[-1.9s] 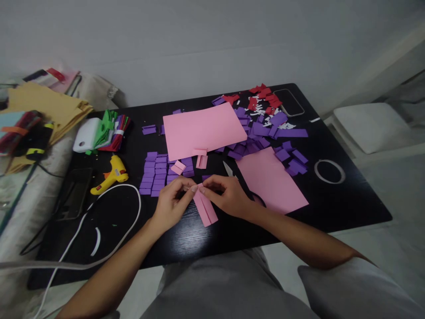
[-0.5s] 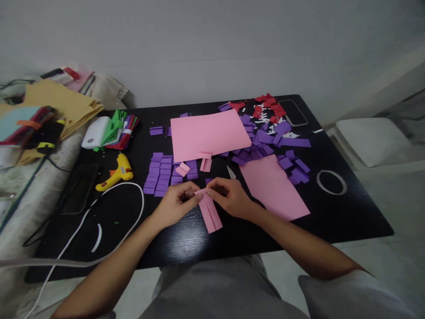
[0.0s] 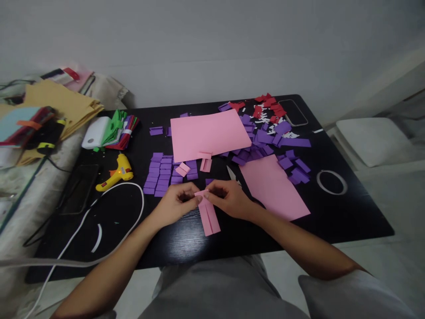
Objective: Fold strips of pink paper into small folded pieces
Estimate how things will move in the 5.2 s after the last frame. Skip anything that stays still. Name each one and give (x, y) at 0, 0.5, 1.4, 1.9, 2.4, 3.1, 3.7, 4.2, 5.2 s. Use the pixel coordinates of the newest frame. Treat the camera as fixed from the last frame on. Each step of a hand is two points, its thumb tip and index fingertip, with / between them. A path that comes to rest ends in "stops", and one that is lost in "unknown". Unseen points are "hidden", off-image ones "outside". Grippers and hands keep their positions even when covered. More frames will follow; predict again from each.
folded pink paper strip: (208, 214) (207, 213) (206, 217) (207, 216) (206, 215) (207, 217) (207, 218) (206, 217) (194, 203)
left hand: (203, 196)/(198, 201) (201, 196)/(195, 200) (203, 202)/(198, 204) (204, 202)/(198, 204) (200, 196)/(196, 201) (203, 201)/(199, 203) (203, 202)/(199, 203) (201, 202)/(197, 202) (196, 181)/(194, 186)
right hand: (203, 195)/(205, 198) (203, 194)/(206, 196) (204, 201)/(207, 200) (205, 202)/(208, 203) (205, 199)/(208, 199) (202, 202)/(206, 205) (203, 203)/(207, 204) (204, 202)/(208, 203) (206, 198)/(198, 191)

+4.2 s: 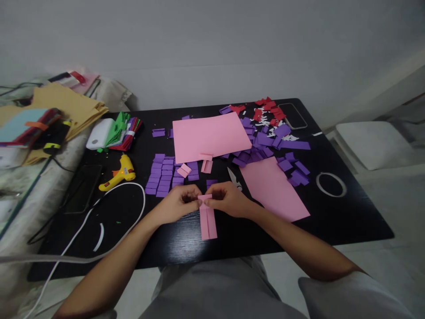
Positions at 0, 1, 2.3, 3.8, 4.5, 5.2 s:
folded pink paper strip: (207, 217) (195, 203) (201, 190) (203, 198) (202, 200) (201, 202)
left hand: (202, 203)/(198, 203) (197, 181)/(196, 187) (195, 183)/(194, 177) (203, 190)/(200, 184) (194, 188)/(198, 188) (198, 192)/(196, 187)
right hand: (205, 202)/(208, 204) (207, 198)/(199, 191) (201, 204)/(202, 181) (205, 190)/(206, 188) (206, 189)/(204, 189) (205, 193)/(206, 188)

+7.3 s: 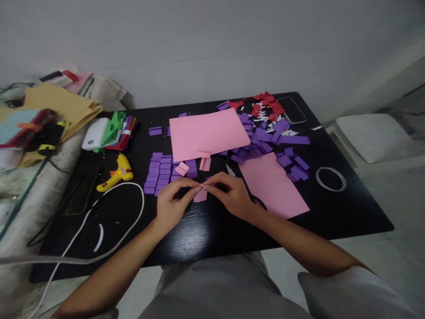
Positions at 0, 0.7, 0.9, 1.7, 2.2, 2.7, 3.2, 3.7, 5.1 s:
folded pink paper strip: (201, 193) (201, 195) (201, 195) (202, 195) (200, 196) (200, 197) (196, 201) (205, 195) (202, 201)
left hand: (199, 188)/(198, 186) (199, 187)/(197, 182) (199, 188)/(200, 186) (199, 188)/(201, 187) (198, 188)/(200, 189) (198, 186)/(200, 189) (198, 186)/(197, 190) (193, 183)/(202, 186) (202, 191)/(196, 196)

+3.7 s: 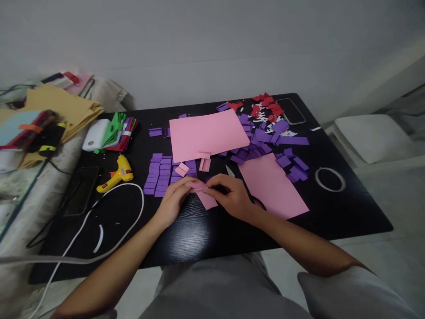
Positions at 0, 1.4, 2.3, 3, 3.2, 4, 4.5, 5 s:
folded pink paper strip: (205, 196) (201, 201) (205, 198) (198, 185) (197, 186) (196, 187) (205, 182) (199, 186)
left hand: (193, 184)/(202, 187) (202, 192)/(196, 197) (199, 191)/(195, 195) (193, 181)/(193, 185) (192, 179)/(190, 177) (192, 185)/(194, 176) (201, 191)/(199, 171) (200, 194)/(195, 187)
right hand: (203, 190)/(204, 189) (207, 193)/(208, 193) (205, 191)/(208, 193) (202, 193)/(203, 181) (204, 196)/(204, 194) (207, 194)/(209, 179) (206, 192)/(208, 177) (207, 189)/(202, 179)

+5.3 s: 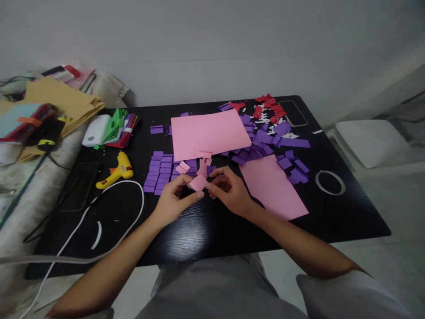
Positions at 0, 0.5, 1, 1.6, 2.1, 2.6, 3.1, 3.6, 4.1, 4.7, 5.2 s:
folded pink paper strip: (199, 182) (201, 184) (202, 191) (199, 179) (202, 190) (201, 194) (206, 187) (203, 199) (204, 204) (199, 184) (205, 178)
left hand: (202, 193)/(197, 189) (192, 183)/(194, 180) (195, 186)/(199, 185) (198, 186)/(188, 180) (199, 192)/(203, 190) (197, 188)/(197, 190) (188, 181)/(188, 183) (197, 193)/(198, 196) (200, 195)/(200, 198) (191, 183)/(192, 184) (198, 190)/(193, 181)
right hand: (205, 186)/(210, 178) (208, 185)/(214, 177) (206, 188)/(206, 183) (207, 186)/(206, 184) (207, 191)/(205, 193) (206, 189)/(207, 187) (212, 181)/(213, 184) (207, 193)/(208, 196) (206, 195)/(207, 196) (209, 183)/(209, 184) (204, 192)/(202, 186)

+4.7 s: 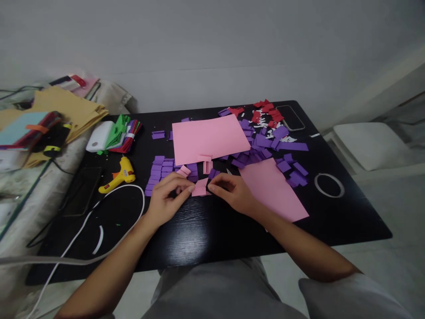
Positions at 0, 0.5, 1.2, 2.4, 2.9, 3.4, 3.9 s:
folded pink paper strip: (200, 188) (205, 182) (198, 191) (206, 186) (210, 186) stops
left hand: (192, 187)/(193, 187) (199, 194)/(193, 184) (190, 191)/(198, 192) (202, 196)/(203, 182) (206, 199)/(206, 189) (205, 201)/(206, 193) (203, 194)/(204, 190)
right hand: (210, 186)/(210, 187) (205, 195)/(202, 189) (210, 192)/(209, 183) (212, 180)/(215, 161) (210, 181)/(213, 164) (209, 186)/(212, 167) (208, 186)/(213, 168)

